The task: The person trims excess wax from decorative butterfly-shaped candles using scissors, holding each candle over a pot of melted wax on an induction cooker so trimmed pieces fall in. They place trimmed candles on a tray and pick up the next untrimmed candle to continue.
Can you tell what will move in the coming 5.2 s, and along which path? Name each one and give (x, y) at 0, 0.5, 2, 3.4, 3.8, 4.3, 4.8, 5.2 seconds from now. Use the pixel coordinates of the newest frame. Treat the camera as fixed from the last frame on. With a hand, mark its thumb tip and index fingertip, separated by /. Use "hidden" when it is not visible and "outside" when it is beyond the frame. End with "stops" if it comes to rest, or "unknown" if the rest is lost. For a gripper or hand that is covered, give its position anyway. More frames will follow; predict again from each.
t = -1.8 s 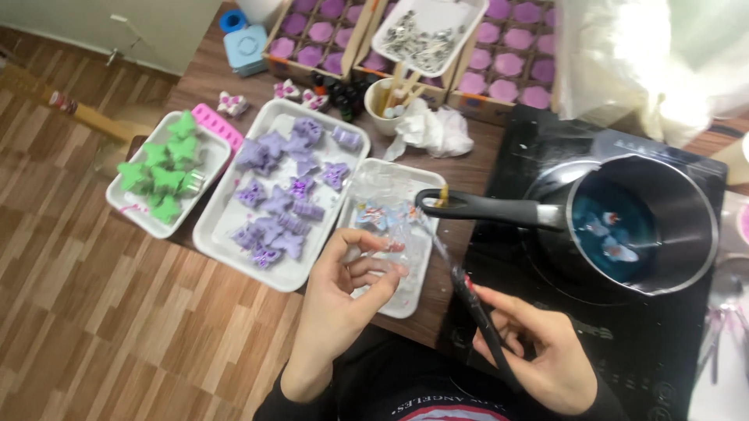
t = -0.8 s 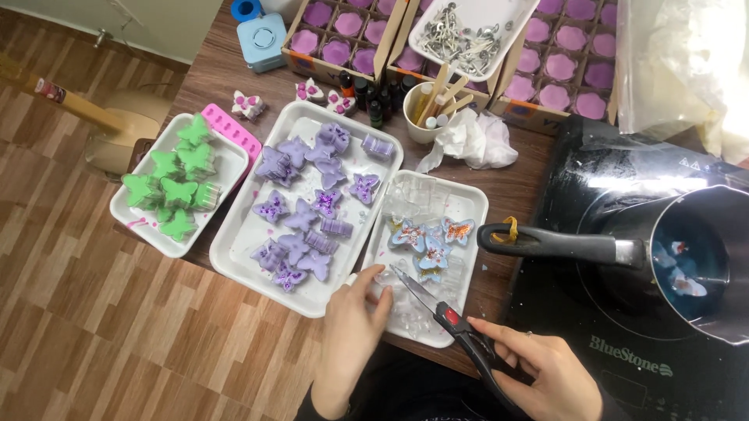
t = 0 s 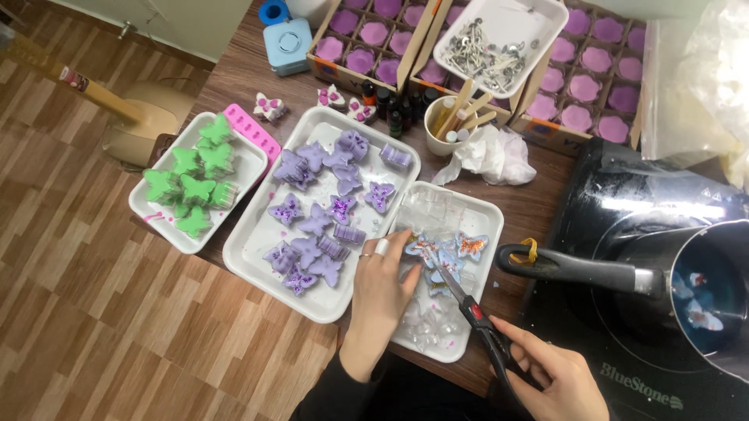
black scissors with red pivot: (473, 311) (477, 307) (741, 353) outside outside outside outside outside
clear plastic butterfly mold: (421, 253) (421, 258) outside outside outside outside outside outside
light blue butterfly candle: (423, 250) (422, 257) outside outside outside outside outside outside
left hand: (417, 267)/(405, 228) (418, 271)/(411, 238) (748, 299)/outside outside outside outside outside outside
right hand: (496, 371)/(496, 313) (502, 369)/(500, 311) outside outside outside outside outside outside

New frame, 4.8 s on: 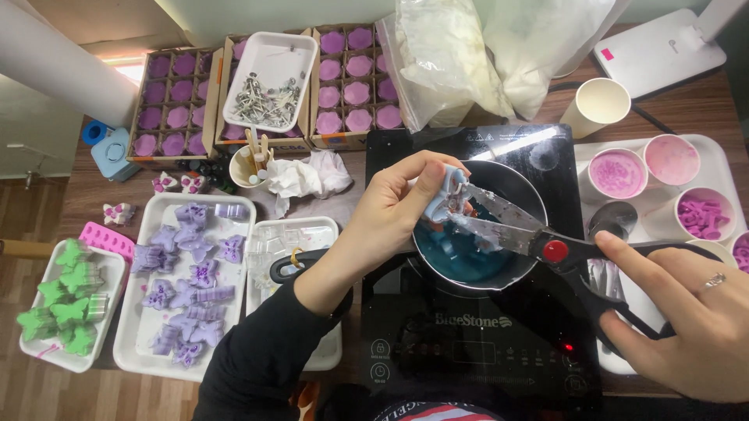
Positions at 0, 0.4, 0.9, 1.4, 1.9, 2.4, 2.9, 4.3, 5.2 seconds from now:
black scissors with red pivot: (554, 250) (548, 248) (549, 250) (573, 254) (561, 251) (563, 253) (560, 255) (546, 251) (535, 241)
clear plastic butterfly mold: (446, 193) (446, 197) (450, 199) (451, 191) (456, 198) (456, 205) (457, 213) (460, 197) (461, 190)
light blue butterfly candle: (448, 194) (449, 198) (452, 201) (455, 193) (459, 199) (458, 207) (459, 214) (462, 198) (463, 191)
left hand: (438, 166)/(467, 175) (444, 168)/(467, 182) (451, 171)/(465, 184) (449, 213)/(460, 156) (451, 218)/(464, 168) (451, 224)/(473, 183) (454, 230)/(478, 181) (461, 216)/(471, 176) (463, 204)/(471, 171)
right hand: (610, 313)/(602, 228) (607, 314)/(596, 229) (607, 315)/(596, 228) (607, 321)/(609, 242) (602, 317)/(599, 238) (603, 318)/(597, 240) (593, 313)/(588, 239) (587, 300)/(577, 242) (580, 280)/(568, 232)

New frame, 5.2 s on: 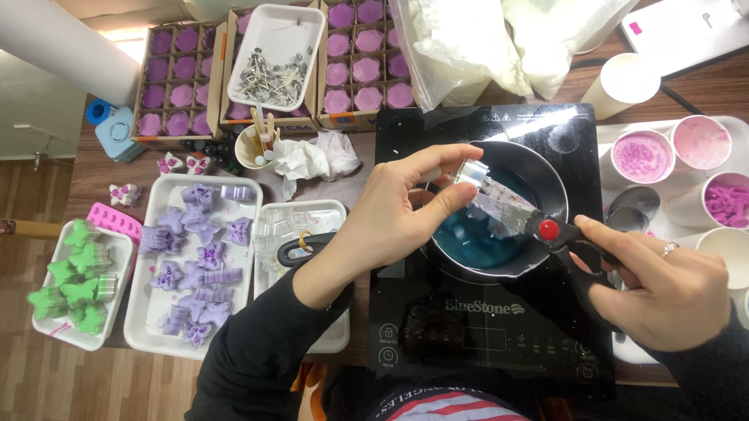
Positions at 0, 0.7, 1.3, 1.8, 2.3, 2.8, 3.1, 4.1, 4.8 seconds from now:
black scissors with red pivot: (548, 229) (552, 231) (559, 231) (572, 232) (576, 232) (579, 239) (573, 237) (554, 228) (550, 230)
clear plastic butterfly mold: (470, 177) (475, 179) (474, 184) (484, 183) (471, 186) (474, 191) (473, 191) (474, 186) (474, 183)
light blue butterfly candle: (473, 178) (477, 181) (478, 185) (488, 186) (476, 189) (481, 193) (480, 194) (477, 187) (480, 185)
left hand: (473, 191)/(482, 156) (468, 190)/(484, 157) (471, 196)/(484, 160) (481, 191)/(494, 162) (465, 165)/(489, 158) (470, 200)/(496, 162) (470, 201)/(494, 169) (474, 199)/(497, 166) (472, 198)/(490, 161)
right hand: (595, 271)/(584, 220) (590, 256)/(590, 219) (594, 260)/(622, 267) (618, 273)/(606, 213) (612, 267)/(615, 213) (613, 278)/(621, 221) (609, 279)/(614, 222) (581, 272)/(584, 220) (563, 291)/(567, 235)

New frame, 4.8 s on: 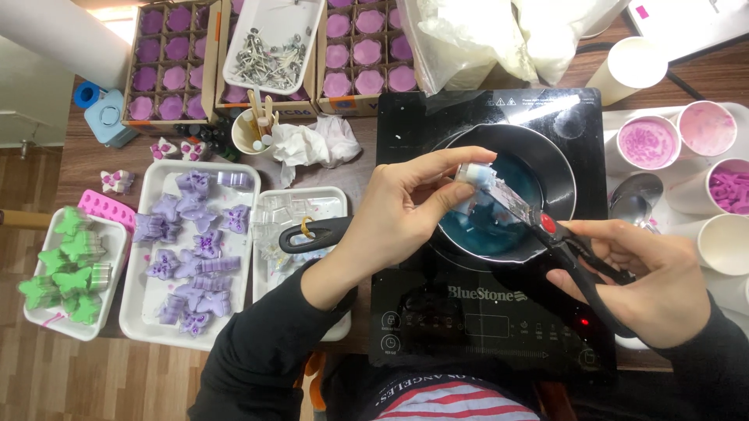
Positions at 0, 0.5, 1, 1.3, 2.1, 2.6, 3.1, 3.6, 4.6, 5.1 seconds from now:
black scissors with red pivot: (547, 225) (544, 232) (545, 237) (544, 236) (576, 232) (578, 235) (572, 237) (568, 228) (554, 232) (549, 240)
light blue butterfly candle: (480, 179) (484, 188) (485, 193) (488, 187) (482, 182) (486, 185) (485, 179) (488, 179) (496, 187) (495, 183)
left hand: (472, 192)/(490, 155) (474, 194)/(491, 165) (477, 198)/(495, 171) (472, 195)/(488, 162) (469, 195)/(478, 161) (469, 195)/(483, 163) (471, 189)/(482, 157) (481, 193)/(486, 157) (475, 199)/(498, 160) (476, 197)/(489, 158)
right hand: (560, 285)/(564, 229) (555, 292)/(554, 237) (552, 292)/(559, 242) (551, 292)/(559, 239) (588, 289)/(603, 236) (592, 290)/(605, 237) (613, 288)/(605, 234) (614, 281)/(605, 222) (561, 297)/(569, 240) (557, 307)/(555, 254)

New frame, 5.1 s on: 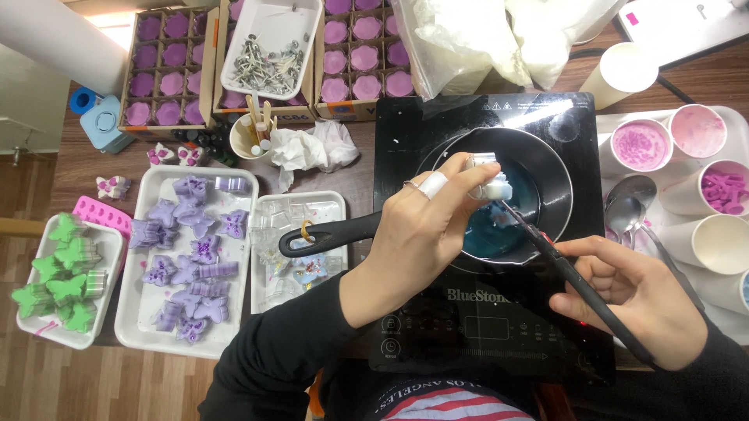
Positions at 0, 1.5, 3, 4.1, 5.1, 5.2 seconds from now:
black scissors with red pivot: (547, 243) (579, 245) (528, 165) (576, 144) (574, 145) (562, 147)
clear plastic butterfly mold: (485, 173) (479, 176) (488, 198) stops
light blue butterfly candle: (496, 188) (488, 186) (499, 205) (498, 198) (494, 198) (500, 200)
left hand: (477, 202)/(491, 164) (478, 201)/(486, 167) (492, 209)/(500, 180) (484, 206)/(502, 175) (479, 206)/(490, 176) (485, 207)/(495, 176)
right hand: (556, 309)/(553, 257) (590, 310)/(596, 265) (515, 215)/(544, 156) (541, 204)/(577, 144) (539, 203)/(575, 144) (532, 204)/(565, 147)

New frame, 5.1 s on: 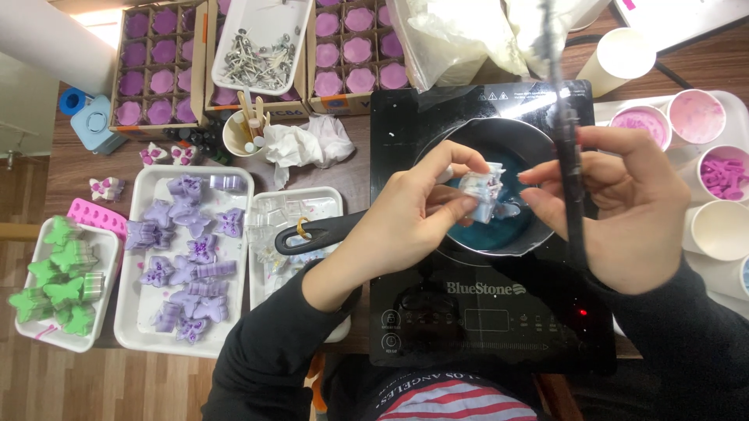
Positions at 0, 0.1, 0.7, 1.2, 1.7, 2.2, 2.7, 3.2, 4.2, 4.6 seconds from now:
black scissors with red pivot: (565, 138) (554, 141) (537, 153) (537, 152) (516, 170) (535, 145) (542, 138) (588, 197) (561, 222) (572, 225)
clear plastic butterfly mold: (477, 193) (482, 194) (492, 195) (487, 193) (485, 198) (482, 187) (457, 179) (437, 169) (468, 191) (471, 189)
light blue butterfly candle: (486, 194) (492, 196) (498, 204) (494, 199) (493, 205) (503, 187) (500, 207) stops
left hand: (471, 201)/(482, 171) (477, 203)/(487, 171) (487, 207)/(495, 175) (486, 201)/(491, 173) (488, 204)/(481, 185) (480, 190)/(486, 159) (458, 207)/(457, 157) (444, 206)/(436, 147) (470, 231)/(479, 161) (477, 226)/(484, 157)
right hand: (532, 198)/(566, 138) (524, 199)/(556, 140) (512, 195)/(550, 141) (513, 194)/(564, 134) (504, 203)/(553, 135) (521, 185)/(576, 121) (529, 187)/(579, 131) (591, 258)/(610, 198) (585, 271)/(604, 230) (591, 274)/(606, 237)

